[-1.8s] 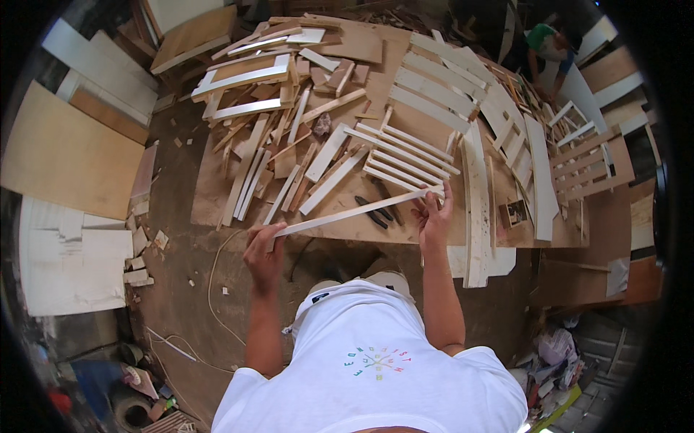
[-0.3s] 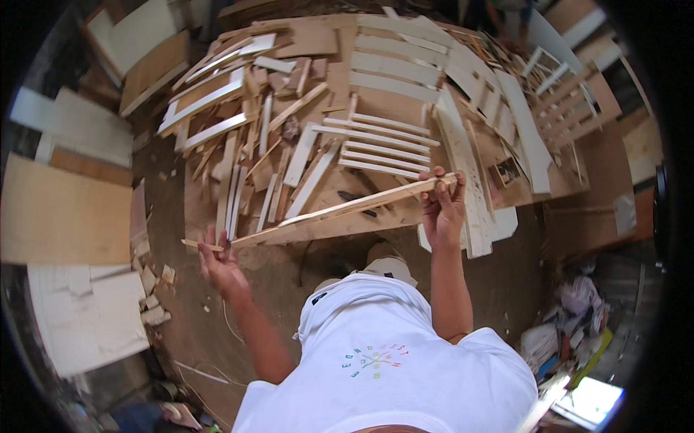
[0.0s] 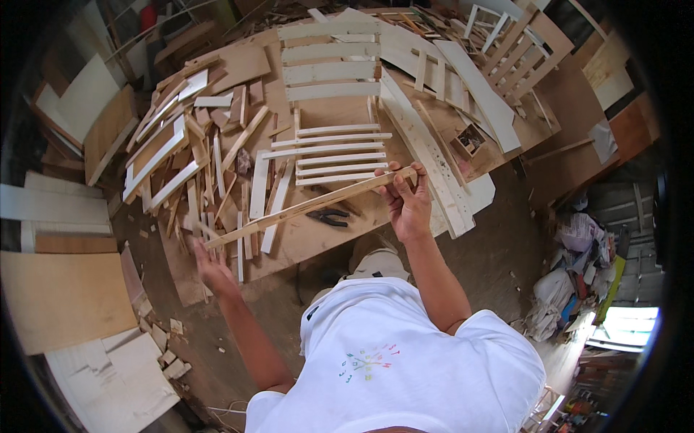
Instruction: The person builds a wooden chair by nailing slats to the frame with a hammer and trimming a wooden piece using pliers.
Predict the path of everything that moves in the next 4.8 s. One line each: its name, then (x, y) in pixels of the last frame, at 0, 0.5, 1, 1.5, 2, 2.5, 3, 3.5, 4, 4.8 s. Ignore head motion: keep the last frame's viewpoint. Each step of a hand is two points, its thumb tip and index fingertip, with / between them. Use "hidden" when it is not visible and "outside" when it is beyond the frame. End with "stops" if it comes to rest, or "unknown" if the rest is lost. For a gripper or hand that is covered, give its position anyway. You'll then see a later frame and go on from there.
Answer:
long thin white slat: (309, 206) (324, 170) (317, 153) (325, 143) (318, 144) (318, 145) (318, 148) (317, 147) (318, 139) (320, 121)
left hand: (199, 247)/(196, 242) (259, 190)/(250, 176) (273, 151)/(265, 153) (280, 133)/(271, 131) (279, 132)/(262, 141) (280, 135)/(275, 144) (276, 138)/(271, 145) (277, 137)/(270, 145) (269, 147)/(250, 148) (329, 218)/(327, 214)
right hand: (400, 177)/(412, 165) (403, 145)/(410, 139) (382, 128)/(380, 128) (380, 130)/(382, 135) (382, 129)/(383, 132) (382, 129)/(384, 133) (381, 131)/(382, 133) (380, 130)/(381, 134) (382, 126)/(382, 131) (359, 208)/(361, 198)

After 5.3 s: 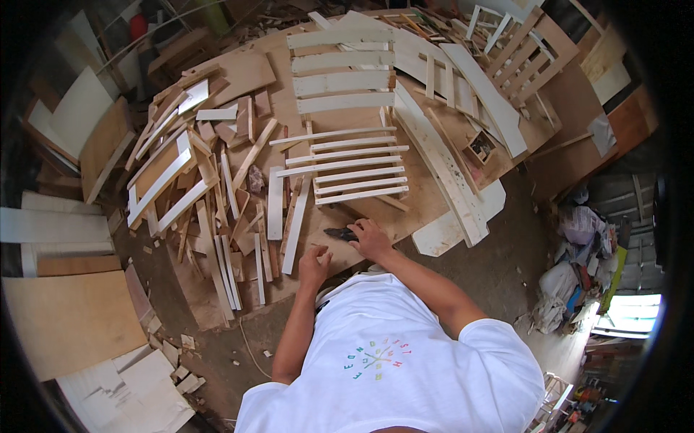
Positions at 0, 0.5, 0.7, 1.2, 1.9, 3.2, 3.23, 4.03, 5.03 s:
white-faced wooden strip: hidden hidden hidden hidden hidden (400, 317) (399, 318) (378, 324) (426, 244)
short wooden piece: hidden hidden hidden hidden hidden (445, 291) (445, 293) (440, 292) (479, 230)
left hand: (330, 255)/(325, 249) (334, 256)/(330, 251) (342, 250)/(339, 245) (396, 223)/(395, 221) (450, 196)/(447, 192) (431, 300)/(414, 297) (432, 301)/(415, 299) (428, 300)/(413, 300) (450, 226)/(448, 213)
right hand: (350, 245)/(349, 226) (359, 244)/(358, 226) (372, 238)/(373, 224) (440, 206)/(442, 199) (467, 186)/(467, 177) (447, 277)/(441, 265) (445, 279)/(438, 268) (430, 276)/(425, 273) (474, 221)/(469, 220)

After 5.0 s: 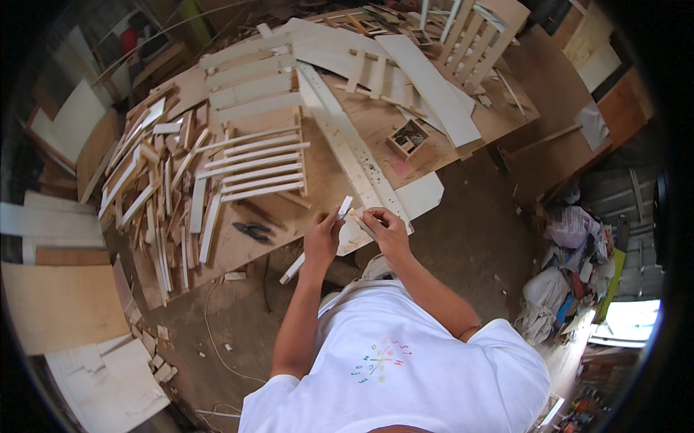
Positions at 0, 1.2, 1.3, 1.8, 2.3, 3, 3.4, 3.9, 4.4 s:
white-faced wooden strip: (317, 240) (371, 167) stops
short wooden piece: (363, 225) (222, 268) (212, 273) (185, 272) (196, 268) (210, 282) (208, 261) (219, 227) (219, 227)
black pliers: (254, 232) (248, 227) (251, 227) (210, 276) (199, 283) (208, 301) (203, 286) (240, 276) (262, 269)
small metal nail: hidden hidden (214, 271) (180, 280) (189, 283) (200, 298) (212, 280) (226, 259) (239, 251)
left hand: (342, 221)/(340, 207) (221, 273)/(227, 266) (207, 281)/(214, 273) (171, 285)/(176, 270) (176, 285)/(186, 272) (190, 297)/(195, 283) (203, 274)/(201, 264) (228, 266)/(223, 253) (232, 242)/(231, 240)
right hand: (365, 215)/(363, 214) (257, 236)/(256, 222) (258, 234)/(259, 222) (210, 282)/(211, 270) (205, 295)/(204, 287) (211, 321)/(219, 316) (200, 304)/(209, 298) (226, 276)/(238, 283) (252, 263)/(251, 266)

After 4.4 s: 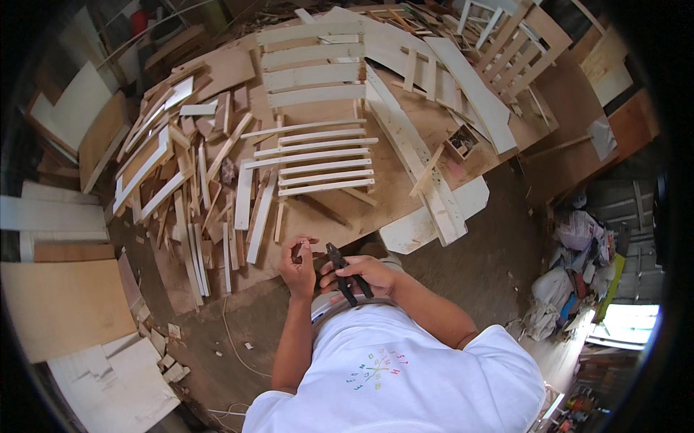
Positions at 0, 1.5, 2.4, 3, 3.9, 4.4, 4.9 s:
black pliers: (345, 272) hidden (392, 197) stops
hammer with wooden handle: (324, 209) (389, 154) (370, 114) (371, 111) (375, 111) (374, 113) (382, 111)
small metal nail: (316, 252) hidden hidden hidden (365, 126) stops
left hand: (307, 242)/(306, 239) (313, 152)/(312, 151) (339, 122)/(342, 117) (344, 121)/(346, 117) (361, 129)/(363, 123) stops
right hand: (336, 266)/(329, 268) (373, 174)/(381, 175) (368, 137)/(373, 131) (370, 136)/(373, 130) (369, 137)/(371, 130) (371, 138)/(374, 132) (381, 133)/(385, 133)

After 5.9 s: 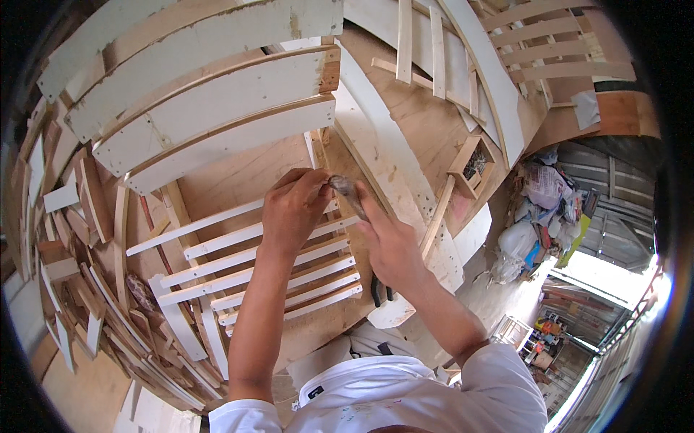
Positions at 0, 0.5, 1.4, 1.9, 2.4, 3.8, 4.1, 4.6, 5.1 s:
hammer with wooden handle: (354, 200) (378, 196) (383, 205) (382, 200) (390, 201) (365, 187) (379, 193) (378, 193) (398, 190)
right hand: (367, 229)/(372, 184) (380, 225)/(387, 186) (370, 230)/(376, 191) (367, 227)/(375, 189) (366, 223)/(371, 190) (362, 225)/(364, 192) (365, 218)/(368, 182) (366, 218)/(370, 178) (381, 223)/(386, 200)

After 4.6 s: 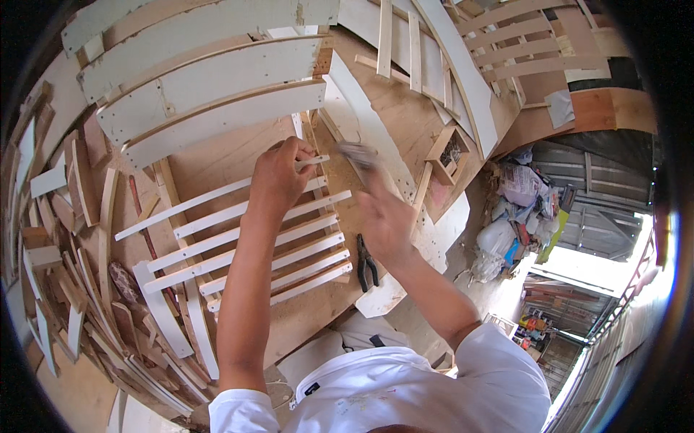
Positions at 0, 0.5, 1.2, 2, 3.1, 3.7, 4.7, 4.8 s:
long thin white slat: (220, 192) (217, 194) (215, 193) (217, 192) (218, 192) (217, 191) (206, 200) (206, 200)
hammer with wooden handle: (363, 169) (381, 167) (353, 169) (394, 168) (361, 164) (342, 161) (356, 184) (357, 191)
left hand: (309, 168)/(305, 152) (309, 169)/(305, 149) (295, 170)/(294, 161) (295, 171)/(294, 161) (297, 168)/(294, 157) (294, 168)/(292, 160) (274, 173)/(267, 151) (262, 174)/(254, 152)
right hand: (352, 194)/(355, 154) (367, 197)/(369, 178) (358, 202)/(367, 204) (352, 198)/(366, 205) (346, 192)/(359, 203) (349, 193)/(362, 198) (349, 213)/(357, 229) (350, 218)/(355, 235)

